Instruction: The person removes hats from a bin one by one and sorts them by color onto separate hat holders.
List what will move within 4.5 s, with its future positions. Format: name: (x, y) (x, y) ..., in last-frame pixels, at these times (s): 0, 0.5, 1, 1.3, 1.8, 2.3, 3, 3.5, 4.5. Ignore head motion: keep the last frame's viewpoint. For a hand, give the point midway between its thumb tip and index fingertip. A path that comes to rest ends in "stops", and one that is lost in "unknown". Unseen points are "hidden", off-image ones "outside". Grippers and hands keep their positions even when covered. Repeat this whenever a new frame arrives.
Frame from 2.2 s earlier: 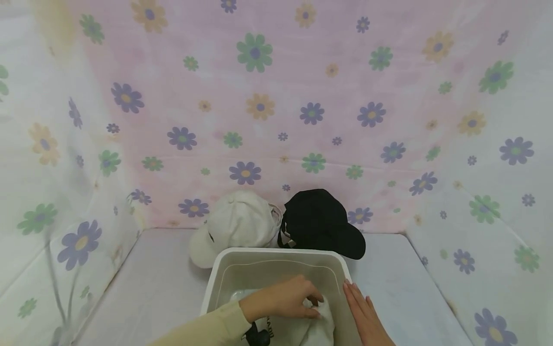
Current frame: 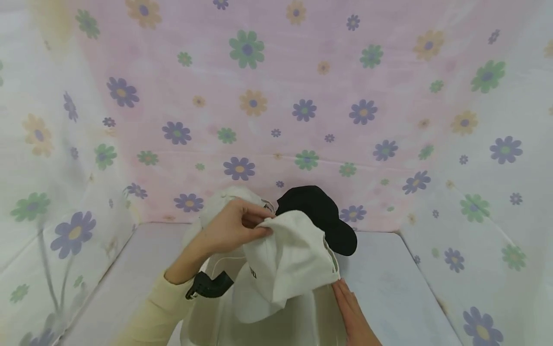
white baseball cap with black lettering: (283, 261) (225, 194) (236, 212) (235, 212) (233, 213) (230, 214) stops
left hand: (268, 226) (208, 155) (222, 182) (222, 187) (219, 194) (203, 196) (178, 225) (173, 237) (185, 225)
right hand: (327, 310) (324, 307) (324, 307) (323, 306) (324, 306) (324, 307) (318, 306) (270, 240) (250, 194)

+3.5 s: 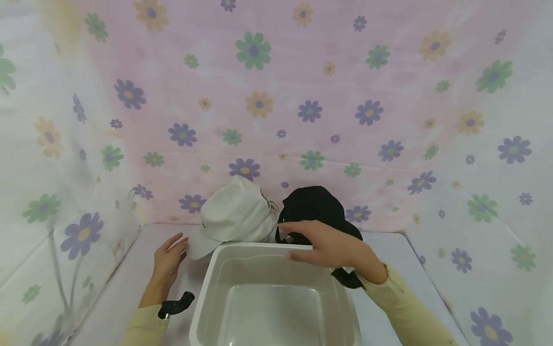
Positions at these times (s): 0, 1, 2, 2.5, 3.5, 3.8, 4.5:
left hand: (179, 238) (191, 226) (190, 222) (192, 228) (196, 235) (197, 234) (198, 239)
right hand: (277, 241) (255, 194) (246, 200) (252, 207) (251, 215) stops

